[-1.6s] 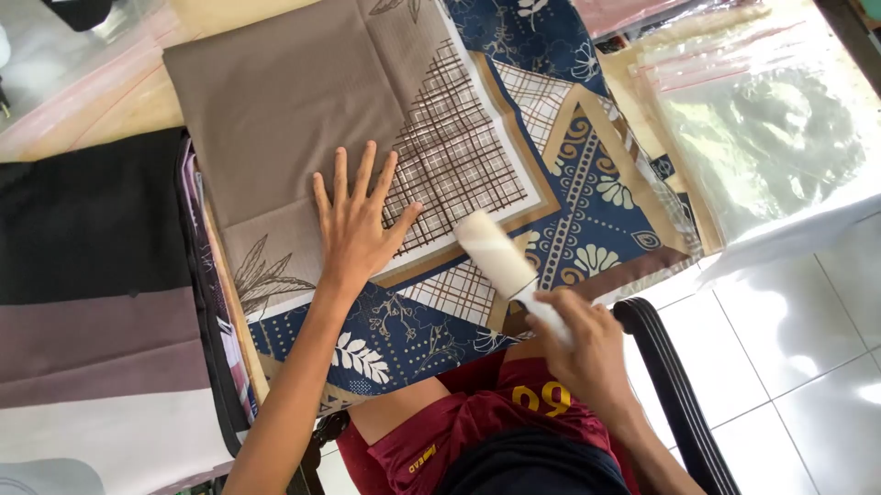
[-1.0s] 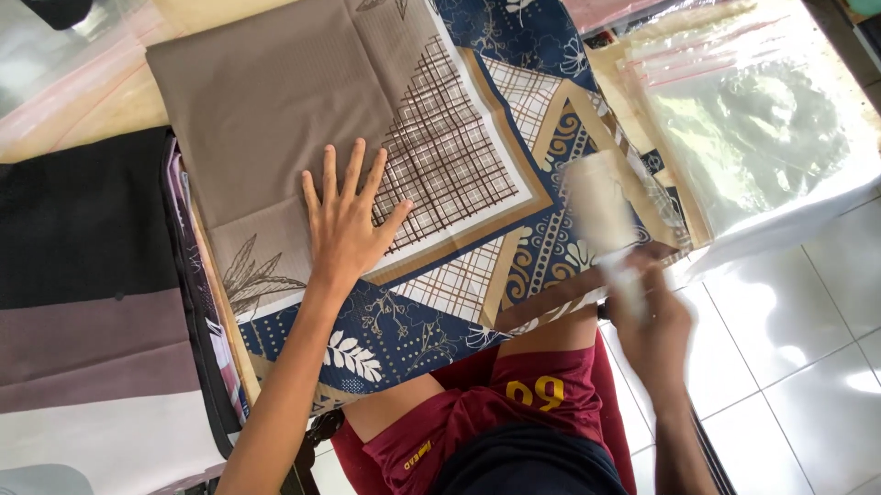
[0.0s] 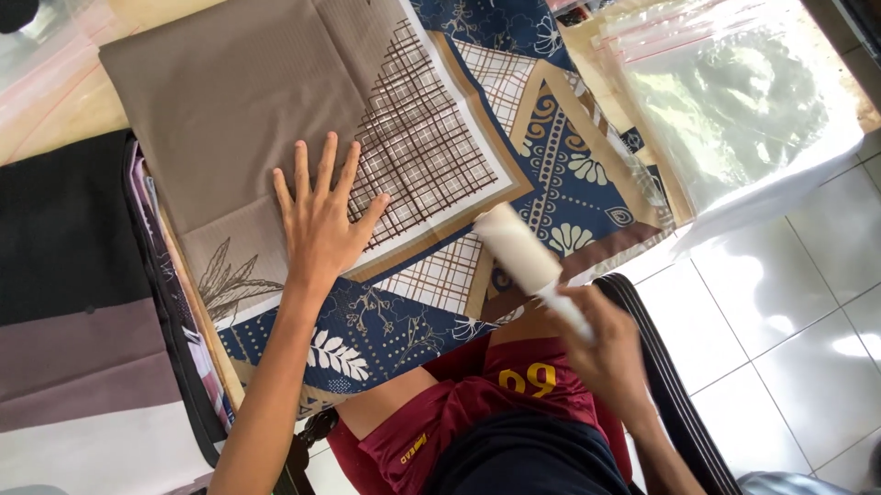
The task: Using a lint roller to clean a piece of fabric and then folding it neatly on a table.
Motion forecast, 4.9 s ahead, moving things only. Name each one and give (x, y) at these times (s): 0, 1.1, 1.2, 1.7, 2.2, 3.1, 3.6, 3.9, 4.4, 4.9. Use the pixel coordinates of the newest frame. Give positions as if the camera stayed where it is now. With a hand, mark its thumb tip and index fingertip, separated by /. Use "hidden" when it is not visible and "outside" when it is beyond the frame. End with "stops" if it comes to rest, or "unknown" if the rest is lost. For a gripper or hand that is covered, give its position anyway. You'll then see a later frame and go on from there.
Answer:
white lint roller: (531, 269) (665, 223) (670, 229) (625, 239) (522, 305) (415, 162) (428, 244) (466, 332) (320, 259) (339, 380)
left hand: (387, 198)/(357, 141) (386, 199)/(356, 142) (385, 200)/(355, 143) (385, 199)/(355, 143) (384, 199)/(353, 143) (297, 87)/(320, 67) (379, 138)/(381, 86) (378, 140)/(381, 90) (226, 163)/(228, 156) (256, 221)/(251, 174)
right hand: (556, 320)/(559, 296) (659, 268)/(674, 255) (666, 276)/(681, 266) (631, 281)/(639, 271) (544, 360)/(546, 340) (452, 175)/(440, 148) (463, 237)/(448, 226) (520, 310)/(480, 306) (367, 254)/(348, 237) (385, 345)/(356, 353)

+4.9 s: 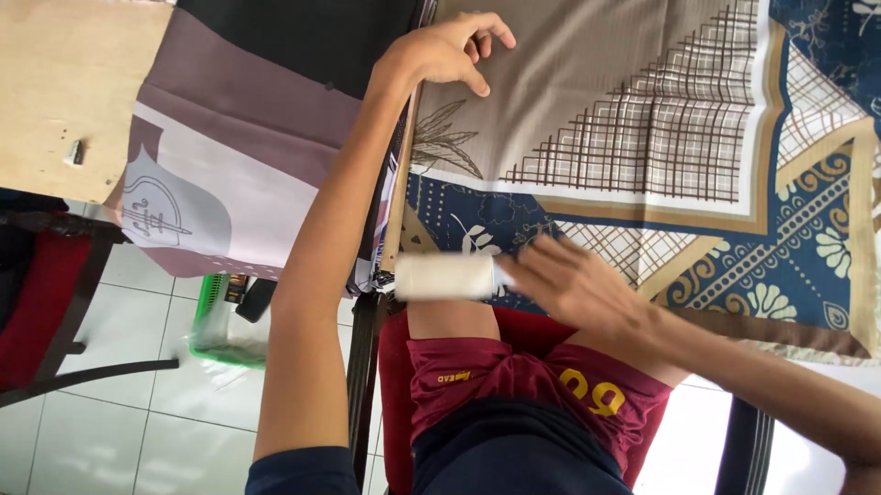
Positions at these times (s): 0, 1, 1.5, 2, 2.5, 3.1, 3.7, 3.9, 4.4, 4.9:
white lint roller: (468, 276) (490, 243) (479, 258) (415, 378) (483, 331) (602, 328) (624, 319) (554, 303) (573, 304) (715, 335)
left hand: (481, 97)/(507, 52) (483, 101)/(507, 50) (487, 100)/(509, 50) (487, 98)/(509, 52) (488, 307)/(512, 233) (454, 273)/(508, 230) (479, 296)/(511, 230) (477, 296)/(511, 227) (480, 298)/(511, 227) (483, 312)/(517, 233)
right hand: (523, 275)/(502, 264) (530, 262)/(521, 236) (523, 285)/(517, 254) (454, 388)/(449, 359) (484, 358)/(488, 310) (587, 378)/(554, 380) (603, 359)/(575, 360) (542, 341)/(525, 353) (563, 350)/(540, 359) (684, 377)/(657, 365)

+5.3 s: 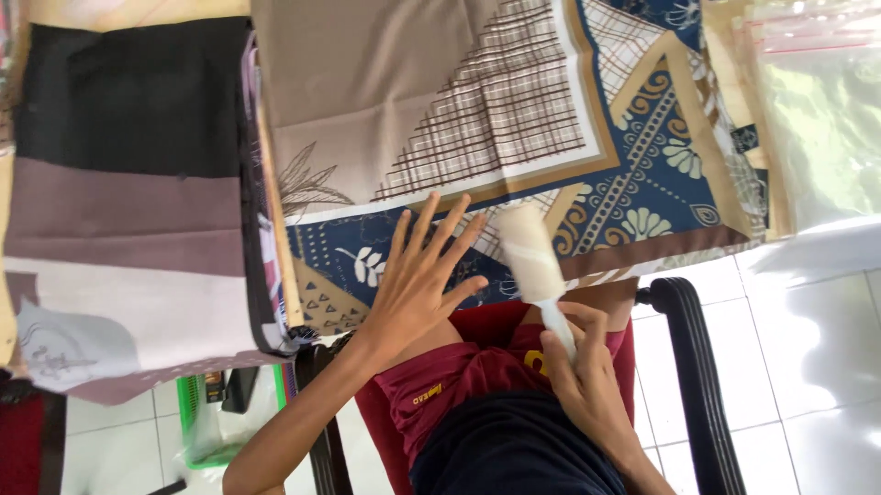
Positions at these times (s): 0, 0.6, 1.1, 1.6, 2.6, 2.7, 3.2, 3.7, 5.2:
white lint roller: (540, 279) (685, 256) (767, 247) (702, 240) (648, 257) (620, 263) (738, 245) (727, 236) (633, 255)
right hand: (548, 337)/(557, 316) (684, 315)/(697, 304) (751, 302)/(776, 289) (701, 295)/(714, 287) (665, 324)/(671, 295) (639, 321)/(645, 295) (742, 305)/(757, 285) (725, 288)/(743, 271) (652, 307)/(654, 288)

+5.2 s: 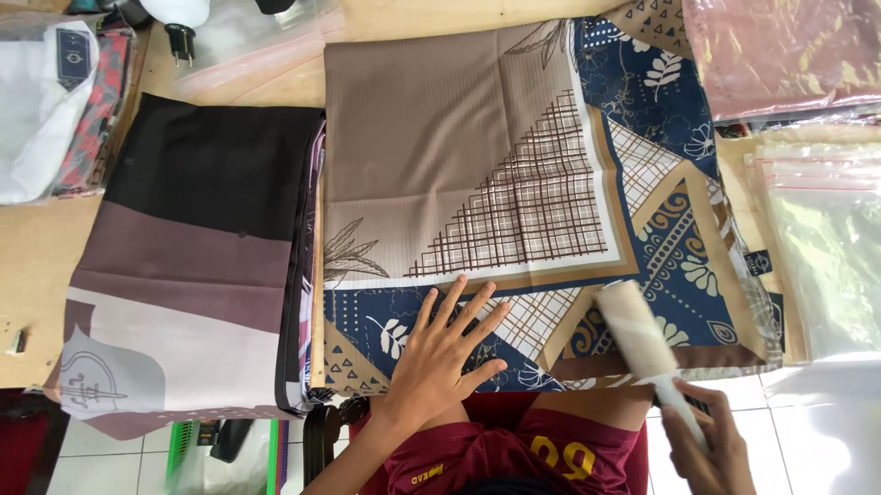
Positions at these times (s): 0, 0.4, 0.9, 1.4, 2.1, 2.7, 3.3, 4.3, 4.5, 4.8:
white lint roller: (650, 355) (736, 344) (749, 338) (707, 339) (735, 320) (632, 327) (591, 359) (721, 354) (787, 367) (673, 364)
right hand: (668, 412)/(670, 391) (731, 403)/(751, 383) (741, 390)/(762, 376) (707, 395)/(727, 385) (729, 377)/(749, 361) (640, 398)/(663, 369) (601, 431)/(608, 398) (716, 415)/(731, 395) (766, 428)/(798, 407) (675, 428)/(691, 403)

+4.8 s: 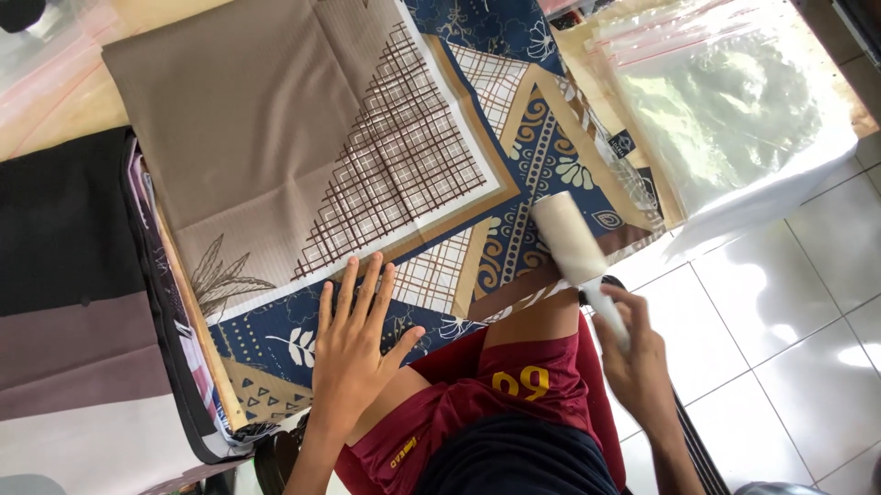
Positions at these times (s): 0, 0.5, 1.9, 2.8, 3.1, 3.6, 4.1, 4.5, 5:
white lint roller: (581, 264) (620, 255) (586, 249) (547, 248) (680, 214) (581, 233) (576, 218) stops
right hand: (597, 321)/(604, 293) (637, 316)/(643, 288) (606, 310)/(612, 280) (566, 306)/(571, 272) (669, 277)/(694, 246) (594, 288)/(602, 257) (589, 275)/(597, 246) (585, 281)/(593, 251) (596, 274)/(599, 245)

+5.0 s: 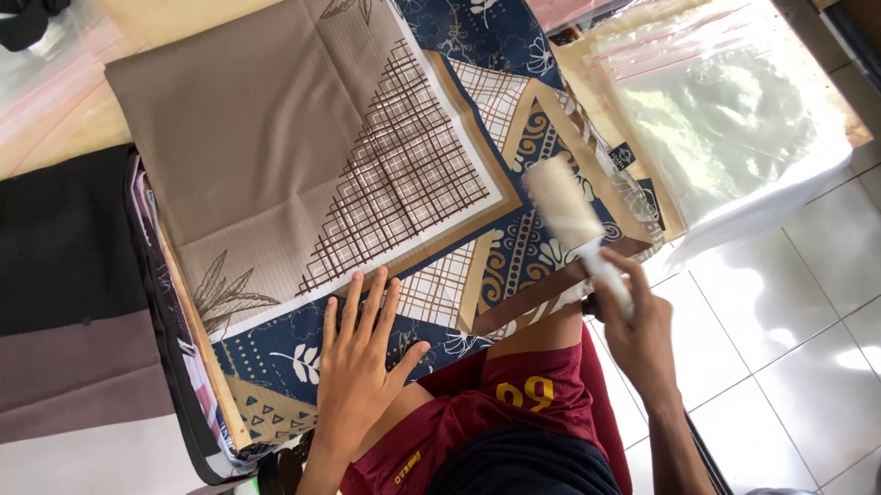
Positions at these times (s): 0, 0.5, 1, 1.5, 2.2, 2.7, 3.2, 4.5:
white lint roller: (577, 228) (564, 261) (651, 217) (507, 104) (629, 46) (541, 34) (396, 180) (387, 242)
brown and navy patterned scarf: (392, 172) (392, 172) (392, 172) (392, 172) (407, 190) (451, 300) (525, 484) (433, 343)
left hand: (431, 345)/(396, 279) (430, 343)/(396, 277) (429, 344)/(394, 280) (194, 138)/(154, 105) (179, 66)/(154, 78) unknown
right hand: (600, 285)/(602, 256) (588, 330)/(594, 296) (664, 275)/(673, 249) (531, 175)/(530, 148) (647, 94)/(658, 79) (572, 80)/(570, 65) (445, 187)/(433, 169) (454, 346)/(395, 344)

